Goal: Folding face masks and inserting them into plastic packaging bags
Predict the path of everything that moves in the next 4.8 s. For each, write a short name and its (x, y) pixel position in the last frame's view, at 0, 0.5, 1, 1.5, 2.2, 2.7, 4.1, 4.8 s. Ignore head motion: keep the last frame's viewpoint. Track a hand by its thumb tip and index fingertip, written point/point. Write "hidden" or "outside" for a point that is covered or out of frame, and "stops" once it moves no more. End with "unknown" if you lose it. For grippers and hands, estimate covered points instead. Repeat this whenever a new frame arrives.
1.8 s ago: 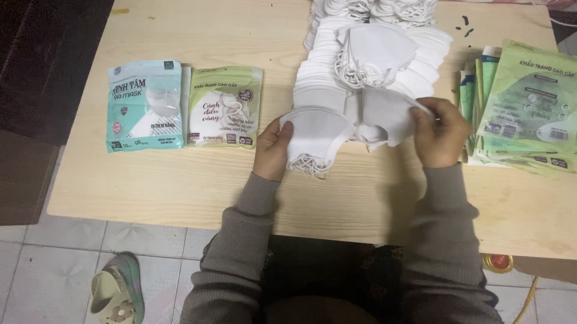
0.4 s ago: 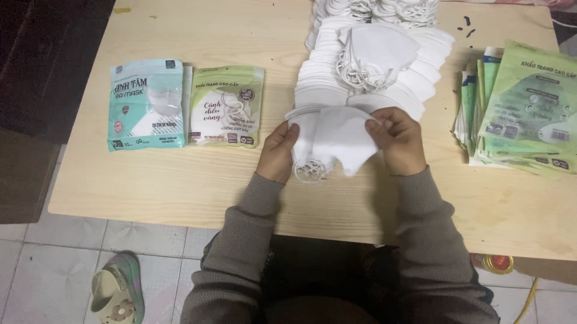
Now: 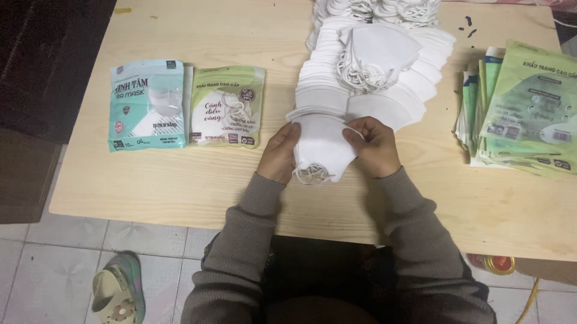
stack of white face masks: (321, 147) (258, 116) (273, 122) (283, 126) (295, 130) (314, 145) (317, 148) (299, 139)
single white face mask: hidden (319, 137) (344, 130) (372, 124) (374, 125) (328, 143) hidden hidden
single white face mask: hidden hidden hidden hidden hidden hidden (364, 114) (380, 114)
left hand: (297, 123)/(305, 117) (231, 110)/(237, 98) (246, 113)/(246, 100) (255, 117)/(257, 107) (270, 120)/(275, 111) (292, 124)/(302, 117) (300, 133)/(303, 128) (287, 127)/(288, 120)
right hand: (345, 134)/(348, 127) (335, 137)/(350, 113) (372, 122)/(377, 117) (402, 113)/(409, 106) (404, 114)/(410, 109) (356, 130)/(358, 126) (362, 126)/(362, 119) (401, 109)/(410, 108)

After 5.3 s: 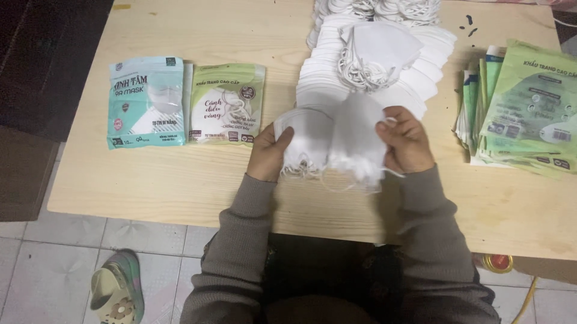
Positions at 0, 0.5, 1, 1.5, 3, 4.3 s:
stack of white face masks: (303, 138) (319, 147) (321, 143) (321, 141) (287, 128) (315, 152)
single white face mask: (359, 137) (329, 143) hidden hidden hidden hidden
single white face mask: hidden hidden hidden hidden (350, 135) (321, 150)
left hand: (291, 125)/(293, 119) (294, 122)/(304, 121) (292, 122)/(299, 123) (292, 121)/(301, 123) (264, 117)/(265, 109) (299, 137)/(299, 126)
right hand: (382, 123)/(387, 114) (354, 132)/(358, 126) (359, 130)/(364, 122) (359, 129)/(366, 122) (360, 139)/(377, 115) (336, 136)/(340, 128)

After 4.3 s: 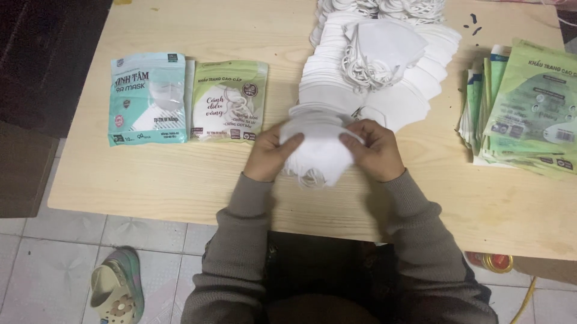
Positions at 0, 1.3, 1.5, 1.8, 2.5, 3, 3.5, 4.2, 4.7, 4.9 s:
stack of white face masks: (317, 150) (311, 139) (313, 141) (325, 152) (331, 176) (333, 170) (335, 161) (337, 159) (339, 172) (331, 170)
single white face mask: hidden (381, 120) (409, 99) (347, 148) hidden hidden hidden hidden hidden hidden
left hand: (301, 135)/(301, 124) (287, 121)/(287, 112) (293, 124)/(292, 118) (303, 126)/(303, 119) (319, 153)/(317, 138) (296, 138)/(323, 135) (307, 138)/(318, 136) (310, 145)/(324, 130) (311, 134)/(333, 149) (322, 148)/(329, 147)
right hand: (338, 134)/(342, 127) (406, 117)/(422, 119) (438, 106)/(442, 106) (375, 135)/(373, 133) (353, 183)/(343, 159) (335, 177)/(339, 156) (321, 173)/(339, 142) (343, 150)/(354, 148) (338, 181)/(340, 160) (342, 170)/(337, 151)

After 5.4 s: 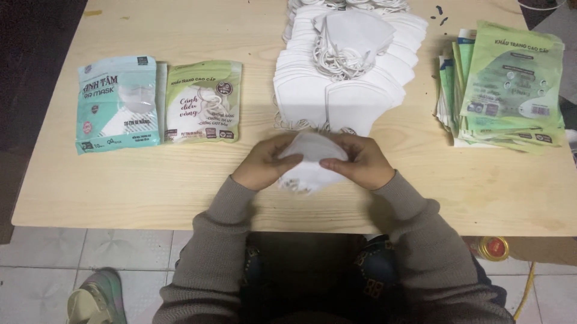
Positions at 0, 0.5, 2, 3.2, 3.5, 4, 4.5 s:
stack of white face masks: (311, 162) (303, 162) (295, 169) (301, 171) stops
left hand: (306, 154)/(307, 135) (276, 128)/(293, 122) (279, 122)/(304, 120) (277, 124)/(290, 121) (278, 122)/(292, 119) stops
right hand: (317, 164)/(319, 142) (302, 169)/(309, 154) (309, 177)/(306, 158) (314, 168)/(310, 151) (318, 159)/(313, 139) (311, 169)/(310, 143) (306, 179)/(306, 153)

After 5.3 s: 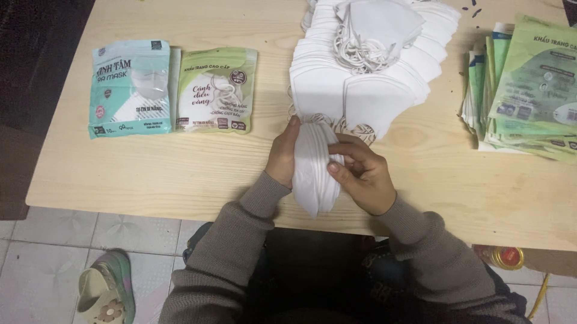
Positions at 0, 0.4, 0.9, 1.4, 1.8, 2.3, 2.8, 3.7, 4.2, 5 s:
stack of white face masks: (316, 167) (316, 167) (316, 167) (317, 168) (318, 168) (320, 166) (388, 88) (329, 143) (236, 94) (253, 92)
green plastic packaging bag: (541, 81) (541, 81) (541, 81) (541, 81) (541, 81) (541, 81) (541, 81) (541, 81) (541, 81) (560, 76)
single white face mask: hidden hidden hidden hidden hidden hidden (326, 172) (326, 172) (321, 159) (366, 107)
left hand: (293, 117)/(310, 118) (294, 117)/(308, 117) (297, 120)/(311, 119) (304, 118)/(322, 127) (305, 117)/(322, 130) (309, 120)/(323, 130) (314, 131)/(312, 118) (319, 161)/(317, 135) (261, 101)/(258, 95) (275, 106)/(269, 104)
right hand: (330, 166)/(328, 151) (334, 158)/(331, 137) (330, 166)/(327, 149) (334, 159)/(331, 144) (337, 154)/(334, 135) (333, 157)/(348, 118) (409, 111)/(432, 106) (330, 160)/(346, 108) (330, 163)/(342, 129) (473, 110)/(489, 98)

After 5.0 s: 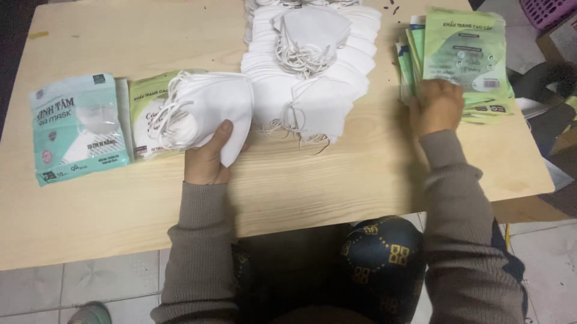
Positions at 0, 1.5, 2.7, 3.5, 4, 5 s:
stack of white face masks: (207, 110) (203, 118) (342, 175) (336, 182) (328, 187) (282, 175)
green plastic packaging bag: (466, 59) (260, 191) (285, 178) (286, 183) (296, 180) (295, 180)
left hand: (232, 120)/(227, 120) (221, 136)/(209, 125) (315, 186)/(308, 172) (302, 182)/(301, 177) (311, 184)/(310, 177) (322, 192)/(320, 183)
right hand: (412, 98)/(422, 86) (298, 119)/(288, 111) (348, 177)/(346, 156) (337, 183)/(337, 165) (332, 187)/(331, 175) (311, 188)/(314, 182)

